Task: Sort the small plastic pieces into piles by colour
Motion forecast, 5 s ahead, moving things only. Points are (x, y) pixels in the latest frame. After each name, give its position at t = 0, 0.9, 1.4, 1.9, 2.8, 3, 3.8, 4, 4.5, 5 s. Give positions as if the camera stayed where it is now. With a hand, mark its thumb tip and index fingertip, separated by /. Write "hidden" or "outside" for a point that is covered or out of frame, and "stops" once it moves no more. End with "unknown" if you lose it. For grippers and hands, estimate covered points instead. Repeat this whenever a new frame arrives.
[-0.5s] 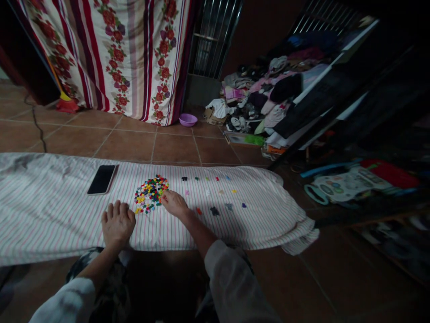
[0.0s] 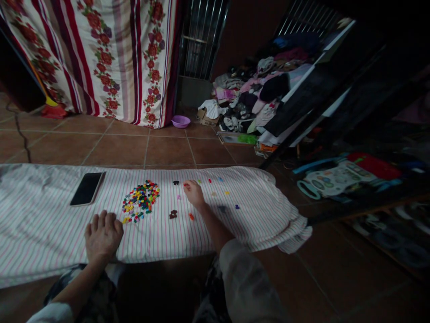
small red plastic piece: (186, 185) (213, 181) stops
right hand: (187, 188)/(182, 186) (213, 185)/(208, 179) (214, 183)/(209, 176) (223, 183)/(218, 178) (223, 183)/(218, 180) (221, 181)/(216, 177) (171, 191)/(166, 190) (156, 202)/(152, 203) (154, 200)/(153, 198) (154, 199)/(151, 199)

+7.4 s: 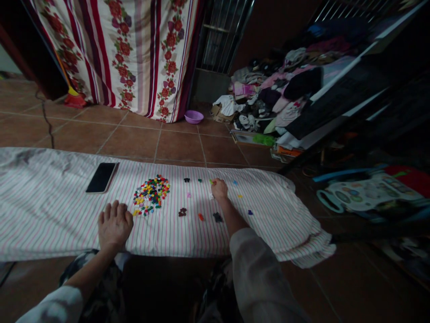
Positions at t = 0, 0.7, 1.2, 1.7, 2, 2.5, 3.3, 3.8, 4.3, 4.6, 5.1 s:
small red plastic piece: hidden hidden hidden hidden hidden hidden (165, 194) (194, 187) (225, 184) stops
right hand: (215, 186)/(211, 183) (212, 184)/(209, 180) (212, 184)/(208, 179) (202, 186)/(197, 181) (175, 197)/(169, 194) (165, 199)/(161, 196) (167, 200)/(162, 197) (196, 191)/(191, 187) (227, 188)/(222, 183) stops

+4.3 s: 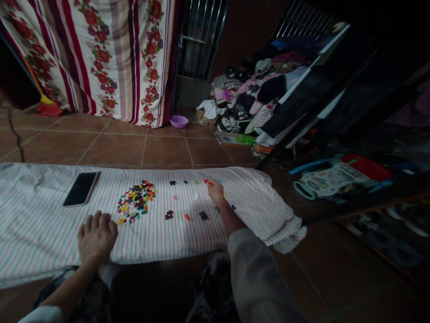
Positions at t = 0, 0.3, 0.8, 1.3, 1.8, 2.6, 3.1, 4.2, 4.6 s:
small orange plastic piece: hidden hidden hidden hidden hidden hidden (147, 203) (186, 214) (185, 214)
left hand: (111, 222)/(108, 216) (111, 222)/(108, 216) (111, 222)/(108, 216) (110, 222)/(108, 216) (110, 223)/(108, 215) (109, 224)/(108, 215) (109, 224)/(108, 216) (109, 225)/(107, 217) (102, 229)/(103, 222)
right hand: (211, 186)/(207, 182) (209, 185)/(206, 181) (209, 185)/(206, 180) (206, 185)/(201, 181) (161, 200)/(155, 199) (146, 209)/(143, 209) (147, 210)/(142, 208) (189, 220)/(183, 212) (188, 220)/(183, 213)

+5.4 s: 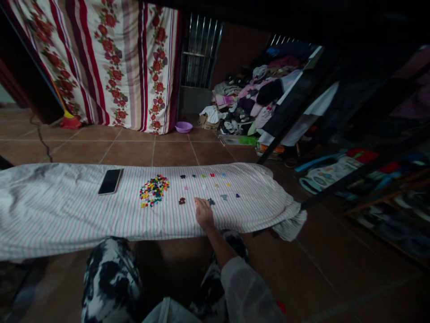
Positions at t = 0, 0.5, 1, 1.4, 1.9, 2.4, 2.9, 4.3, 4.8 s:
right hand: (200, 208)/(194, 199) (200, 207)/(193, 199) (200, 206)/(193, 199) (200, 206)/(194, 199) (199, 205)/(196, 200) (195, 200)/(194, 195) (170, 190)/(166, 187) (166, 190)/(165, 189) (166, 187)/(166, 187)

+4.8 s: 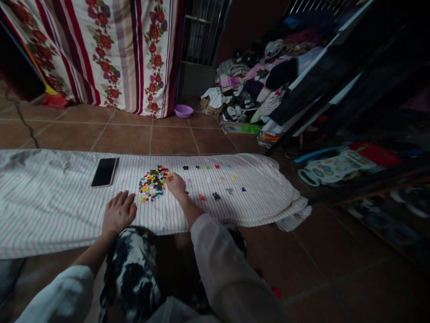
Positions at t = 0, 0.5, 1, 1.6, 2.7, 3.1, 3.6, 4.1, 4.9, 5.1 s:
small orange plastic piece: (169, 178) (186, 182) (202, 195) (202, 197) (201, 197) (199, 197) hidden hidden hidden hidden
right hand: (168, 179)/(167, 179) (185, 182)/(183, 181) (205, 196)/(201, 196) (202, 199)/(199, 193) (200, 198)/(198, 193) (195, 192)/(192, 189) (170, 190)/(164, 189) (166, 186)/(161, 184) (167, 182)/(162, 182) (165, 182)/(162, 182)

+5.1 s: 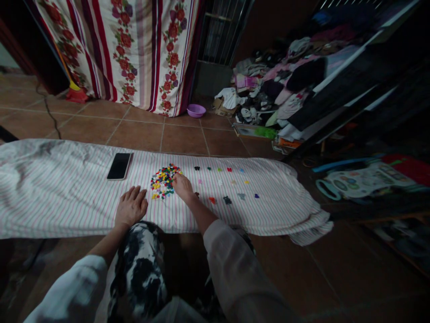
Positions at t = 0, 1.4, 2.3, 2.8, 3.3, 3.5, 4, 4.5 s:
small dark green plastic piece: (174, 180) (210, 168) stops
right hand: (176, 181)/(172, 180) (210, 171)/(209, 168) (209, 173)/(209, 167) (181, 183)/(177, 182) (173, 185)/(169, 184) (173, 184)/(169, 184) (173, 184)/(169, 182) (168, 186)/(167, 185)

